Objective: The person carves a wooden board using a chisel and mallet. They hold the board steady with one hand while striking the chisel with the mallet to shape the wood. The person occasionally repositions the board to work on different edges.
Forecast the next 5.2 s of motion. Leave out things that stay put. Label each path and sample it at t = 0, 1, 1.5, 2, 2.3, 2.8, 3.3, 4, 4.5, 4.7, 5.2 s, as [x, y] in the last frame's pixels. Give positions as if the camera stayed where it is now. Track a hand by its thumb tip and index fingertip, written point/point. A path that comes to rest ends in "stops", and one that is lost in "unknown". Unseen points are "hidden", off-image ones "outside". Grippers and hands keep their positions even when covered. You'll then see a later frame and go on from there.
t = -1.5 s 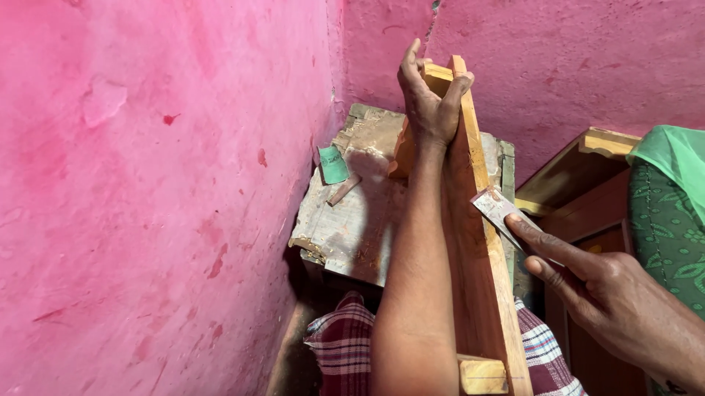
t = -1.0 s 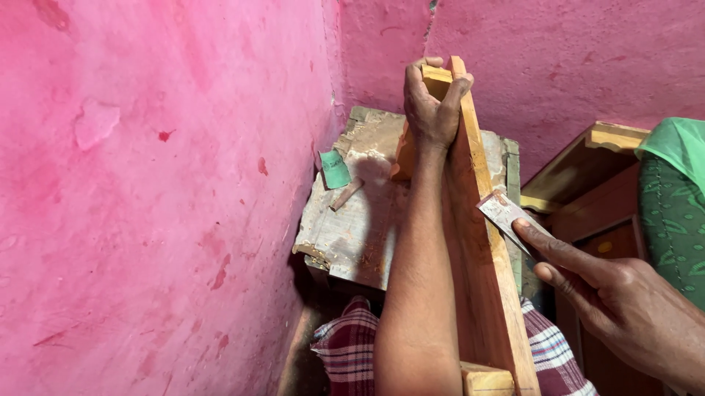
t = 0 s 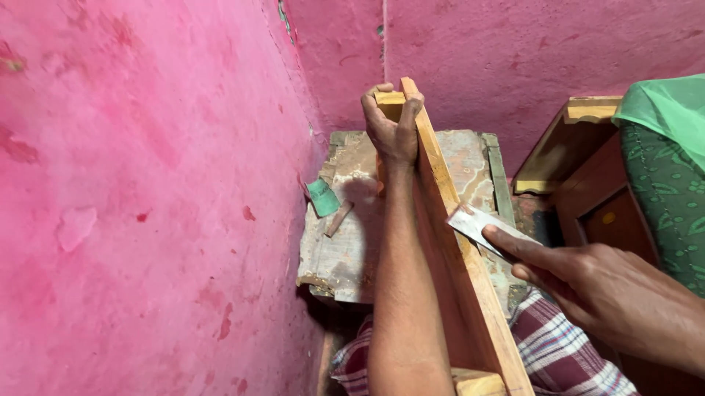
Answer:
wooden shelf board with brackets: [458, 251] [452, 248] [448, 248] [448, 247] [449, 242] [450, 243] [447, 240] [448, 237] stops
wide steel chisel with wooden handle: [488, 232] [481, 220] [468, 207] [471, 220] [468, 207] [469, 210] [456, 181] [451, 163] stops
right hand: [514, 269]/[493, 225] [506, 263]/[487, 219] [492, 249]/[472, 206] [503, 264]/[480, 223] [492, 247]/[475, 206] [503, 253]/[488, 222] [478, 223]/[461, 180] [466, 199]/[451, 158] [472, 204]/[457, 169] stops

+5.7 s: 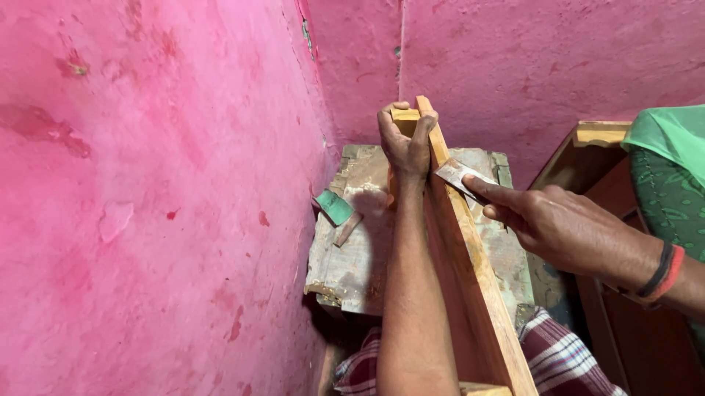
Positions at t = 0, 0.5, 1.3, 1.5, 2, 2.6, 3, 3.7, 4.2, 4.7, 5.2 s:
wide steel chisel with wooden handle: [468, 180] [471, 191] [467, 177] [468, 182] [466, 171] [461, 172] [458, 170] [460, 168] [465, 172] stops
left hand: [430, 113]/[405, 107] [426, 117]/[403, 110] [426, 113]/[402, 105] [425, 115]/[401, 107] [427, 112]/[404, 105] [428, 116]/[405, 109] [426, 116]/[404, 109] [428, 114]/[404, 108] [414, 109]/[403, 109] stops
right hand: [485, 218]/[469, 175] [491, 225]/[469, 189] [487, 216]/[468, 178] [497, 220]/[470, 182] [480, 207]/[465, 164] [482, 207]/[466, 171] [475, 202]/[460, 166] [476, 202]/[461, 168] [484, 208]/[468, 175] [483, 212]/[469, 176] [478, 210]/[463, 174]

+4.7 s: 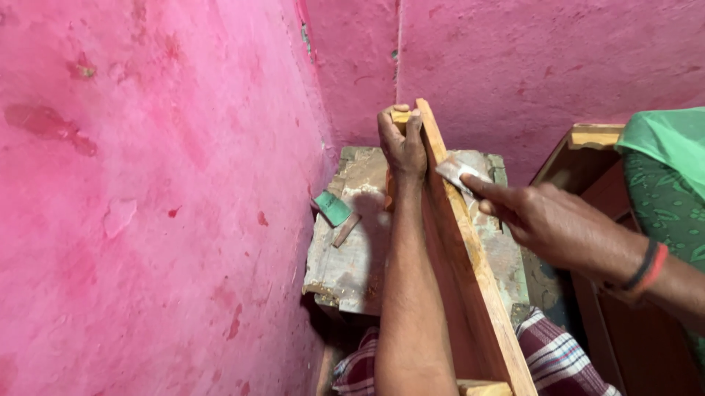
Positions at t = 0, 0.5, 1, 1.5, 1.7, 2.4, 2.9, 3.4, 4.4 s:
wooden shelf board with brackets: [463, 255] [462, 255] [460, 252] [453, 262] [456, 262] [458, 262] [461, 260] [458, 262] [467, 282]
wide steel chisel with wooden handle: [466, 178] [462, 178] [460, 167] [456, 178] [449, 172] [450, 167] [452, 170] [449, 153] [517, 268]
left hand: [415, 115]/[407, 113] [412, 117]/[403, 115] [414, 113]/[404, 112] [410, 118]/[400, 115] [407, 122]/[400, 120] [410, 120]/[402, 117] [410, 119]/[400, 117] [411, 121]/[404, 119] [440, 187]/[428, 182]
right hand: [481, 214]/[467, 180] [476, 212]/[462, 178] [476, 201]/[459, 162] [467, 213]/[450, 172] [467, 201]/[454, 171] [463, 197]/[454, 165] [475, 204]/[465, 178] [459, 175]/[448, 144] [477, 272]/[512, 199]

